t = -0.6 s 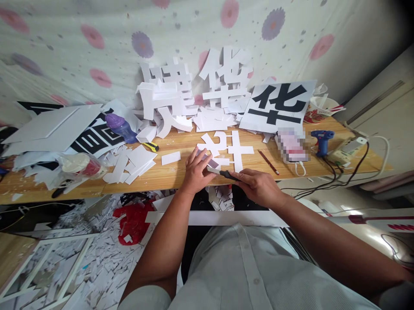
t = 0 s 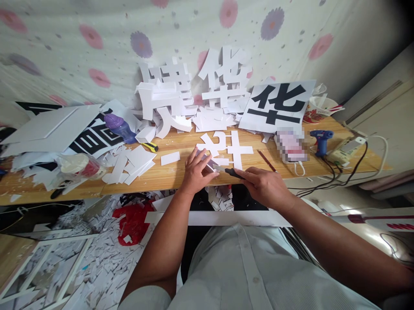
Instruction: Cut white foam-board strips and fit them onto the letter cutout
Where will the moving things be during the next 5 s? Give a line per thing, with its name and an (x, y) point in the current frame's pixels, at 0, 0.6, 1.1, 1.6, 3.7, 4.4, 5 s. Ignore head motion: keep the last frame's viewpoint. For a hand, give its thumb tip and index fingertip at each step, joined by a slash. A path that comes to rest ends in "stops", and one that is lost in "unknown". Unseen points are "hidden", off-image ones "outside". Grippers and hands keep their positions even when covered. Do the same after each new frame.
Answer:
black utility knife: (233, 173) (228, 174) (234, 173) (234, 174) (291, 128) (225, 176) (224, 175)
right hand: (243, 180)/(234, 171) (238, 181)/(230, 172) (244, 181)/(235, 171) (245, 182)/(237, 171) (280, 137)/(298, 138) (233, 183)/(227, 171) (233, 180)/(224, 169)

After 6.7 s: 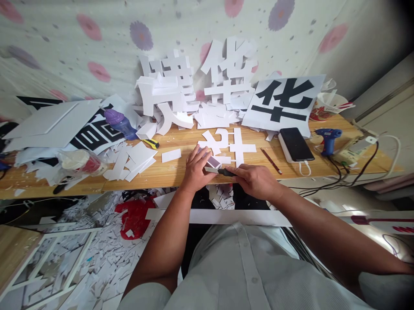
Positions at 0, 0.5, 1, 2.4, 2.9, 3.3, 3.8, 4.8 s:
black utility knife: (224, 171) (224, 171) (229, 169) (229, 171) (227, 170) (232, 168) (227, 171) (246, 162)
right hand: (236, 177)/(225, 167) (238, 175)/(227, 166) (241, 173)/(231, 164) (241, 175)/(232, 165) (238, 173)/(228, 165) (244, 171)/(234, 163) (239, 175)/(228, 165) (251, 168)/(245, 157)

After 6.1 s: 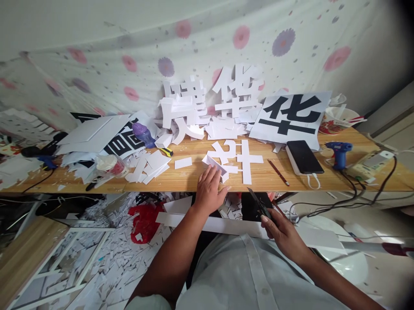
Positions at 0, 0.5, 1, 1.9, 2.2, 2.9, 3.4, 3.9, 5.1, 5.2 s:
black utility knife: (262, 208) (261, 206) (257, 211) (256, 212) (259, 212) (259, 212) (261, 212) (259, 208) (238, 194) (238, 193)
left hand: (228, 187)/(224, 170) (232, 202)/(236, 199) (202, 161)/(201, 163) (210, 154)/(208, 157) (207, 154)/(207, 156) (224, 178)/(225, 177) (223, 180)/(226, 167) (221, 180)/(233, 171) (217, 176)/(222, 167) (218, 176)/(223, 167)
right hand: (262, 217)/(261, 220) (261, 216)/(261, 223) (258, 219)/(257, 228) (257, 220)/(258, 230) (259, 219)/(259, 228) (259, 218)/(258, 226) (261, 217)/(260, 227) (258, 212)/(256, 220) (230, 200)/(229, 192) (229, 200)/(229, 196)

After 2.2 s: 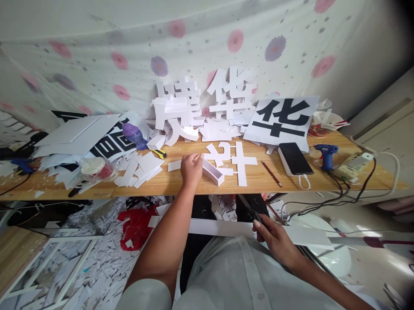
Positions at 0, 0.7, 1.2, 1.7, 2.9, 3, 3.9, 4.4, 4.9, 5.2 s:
black utility knife: (254, 214) (255, 214) (257, 214) (255, 210) (234, 197) (234, 196) (261, 191) (246, 200) (251, 203) (244, 214)
white foam-board character cutout with partial raised walls: (228, 162) (228, 162) (228, 162) (228, 162) (228, 162) (228, 162) (228, 165) (221, 166) (225, 169) (227, 172)
left hand: (203, 156)/(202, 158) (220, 180)/(220, 179) (219, 182)/(222, 169) (217, 182)/(228, 173) (213, 178)/(218, 169) (214, 178)/(219, 169) (222, 189)/(208, 167) (197, 179)/(189, 161) (202, 173)/(192, 157) (202, 166)/(196, 151)
right hand: (254, 221)/(255, 231) (255, 220)/(253, 228) (257, 219)/(256, 229) (254, 214)/(252, 222) (226, 203)/(224, 195) (225, 204)/(225, 199) (250, 194)/(252, 195) (238, 204)/(236, 197) (242, 206)/(242, 194) (235, 221)/(231, 206)

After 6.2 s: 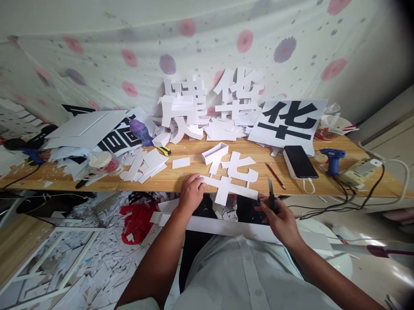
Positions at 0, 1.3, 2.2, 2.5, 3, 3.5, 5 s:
black utility knife: (272, 200) (270, 208) (272, 208) (273, 209) (275, 232) (284, 227) (263, 168)
left hand: (203, 183)/(207, 180) (202, 173)/(207, 167) (201, 172)/(203, 165) (200, 172)/(202, 166) (192, 196)/(193, 192) (241, 236)/(237, 217) (221, 224)/(222, 213)
right hand: (261, 201)/(262, 202) (260, 210)/(260, 210) (262, 212)/(261, 211) (264, 212)/(263, 213) (276, 234)/(266, 225) (283, 230)/(278, 226) (251, 170)/(259, 175)

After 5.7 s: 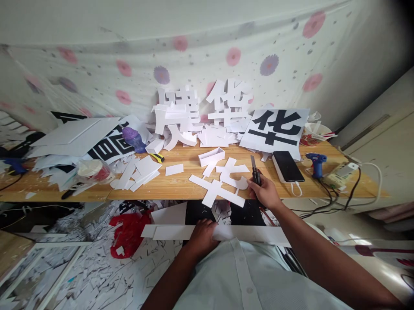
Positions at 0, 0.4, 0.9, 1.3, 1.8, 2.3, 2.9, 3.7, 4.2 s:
black utility knife: (256, 176) (256, 176) (255, 177) (246, 192) (232, 205) (250, 194) (259, 186) (259, 187) (277, 188)
left hand: (218, 240)/(218, 231) (215, 241)/(216, 231) (211, 213)/(208, 207) (209, 202)/(209, 196) (196, 196)/(201, 192) (190, 189)/(196, 187) (190, 188)/(195, 186) (190, 187)/(193, 185) (194, 216)/(194, 220)
right hand: (245, 180)/(251, 182) (246, 181)/(251, 182) (246, 181)/(250, 184) (241, 198)/(245, 199) (227, 211)/(229, 213) (241, 199)/(242, 201) (248, 190)/(250, 190) (248, 191)/(250, 190) (263, 190)/(268, 189)

